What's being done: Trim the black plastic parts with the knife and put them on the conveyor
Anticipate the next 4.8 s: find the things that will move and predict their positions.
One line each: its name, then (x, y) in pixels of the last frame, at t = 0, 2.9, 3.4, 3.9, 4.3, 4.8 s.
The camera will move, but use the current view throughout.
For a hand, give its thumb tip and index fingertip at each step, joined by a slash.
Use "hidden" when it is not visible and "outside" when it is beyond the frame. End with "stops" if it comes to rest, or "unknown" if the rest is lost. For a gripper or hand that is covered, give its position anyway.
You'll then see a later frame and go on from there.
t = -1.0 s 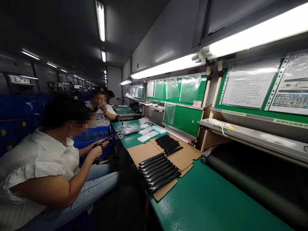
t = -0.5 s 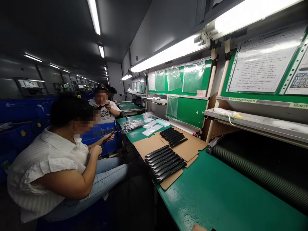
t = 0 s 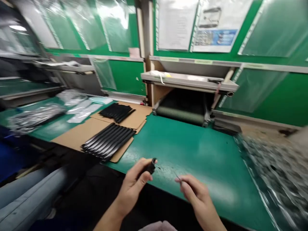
long black plastic part: (150, 168) hidden hidden (132, 152) (138, 157) (138, 156)
pink-handled trimming knife: hidden hidden hidden (154, 176) (162, 179) (162, 183)

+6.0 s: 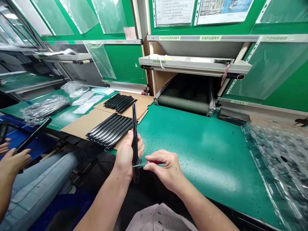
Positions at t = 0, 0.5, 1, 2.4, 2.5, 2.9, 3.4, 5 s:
long black plastic part: (135, 144) (123, 137) (111, 154) (129, 148) (130, 149) (134, 151) hidden hidden
pink-handled trimming knife: (152, 162) (158, 150) (160, 149) (154, 159) (151, 164) (158, 145) (174, 114) hidden
left hand: (132, 128)/(139, 138) (133, 134)/(133, 144) (132, 142)/(127, 145) (127, 131)/(135, 142) (126, 131)/(134, 142) (132, 135)/(137, 147) unknown
right hand: (143, 164)/(143, 160) (143, 154)/(149, 159) (153, 146)/(152, 141) (148, 158)/(143, 153) (145, 164)/(142, 158) (146, 145)/(144, 140) (169, 108)/(163, 110) unknown

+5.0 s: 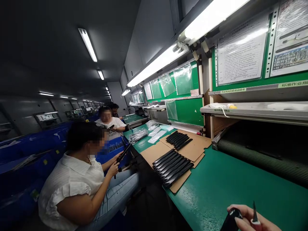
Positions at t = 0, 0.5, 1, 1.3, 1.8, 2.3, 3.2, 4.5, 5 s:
long black plastic part: hidden hidden outside (198, 226) (200, 222) outside outside (197, 203) (191, 198)

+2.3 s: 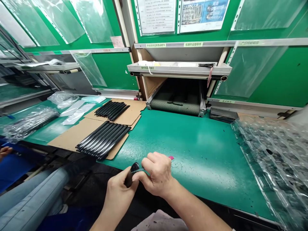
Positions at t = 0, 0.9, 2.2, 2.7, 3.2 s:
long black plastic part: (130, 177) (131, 176) (116, 163) (108, 163) (113, 161)
pink-handled trimming knife: (153, 165) (159, 161) (141, 177) (141, 187) (143, 180)
left hand: (135, 176)/(132, 184) (138, 176)/(136, 181) (115, 144)/(122, 144) (104, 146)/(113, 145) (110, 147)/(118, 148)
right hand: (132, 178)/(148, 174) (132, 174)/(148, 169) (108, 213)/(131, 187) (126, 201)/(128, 196) (131, 183)/(130, 179)

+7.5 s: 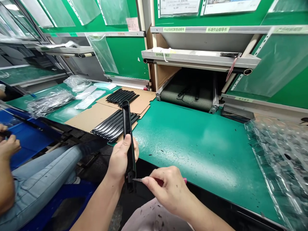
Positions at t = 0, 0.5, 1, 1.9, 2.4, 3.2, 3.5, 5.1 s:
long black plastic part: (129, 146) (127, 150) (125, 148) (119, 148) (126, 148) (123, 144) (130, 148) hidden
pink-handled trimming knife: (159, 181) (153, 170) (153, 172) (156, 167) (151, 162) (154, 154) (158, 156) (179, 129)
left hand: (131, 133)/(135, 148) (128, 133)/(133, 141) (125, 135)/(131, 140) (119, 133)/(125, 138) (125, 133)/(130, 139) (116, 133)/(131, 136) (126, 134)/(138, 140) unknown
right hand: (143, 182)/(155, 198) (125, 208)/(147, 180) (123, 202)/(148, 181) (141, 172)/(142, 163) (134, 164)/(151, 169) (154, 154)/(148, 161) (149, 157)/(149, 159) (165, 123)/(165, 121)

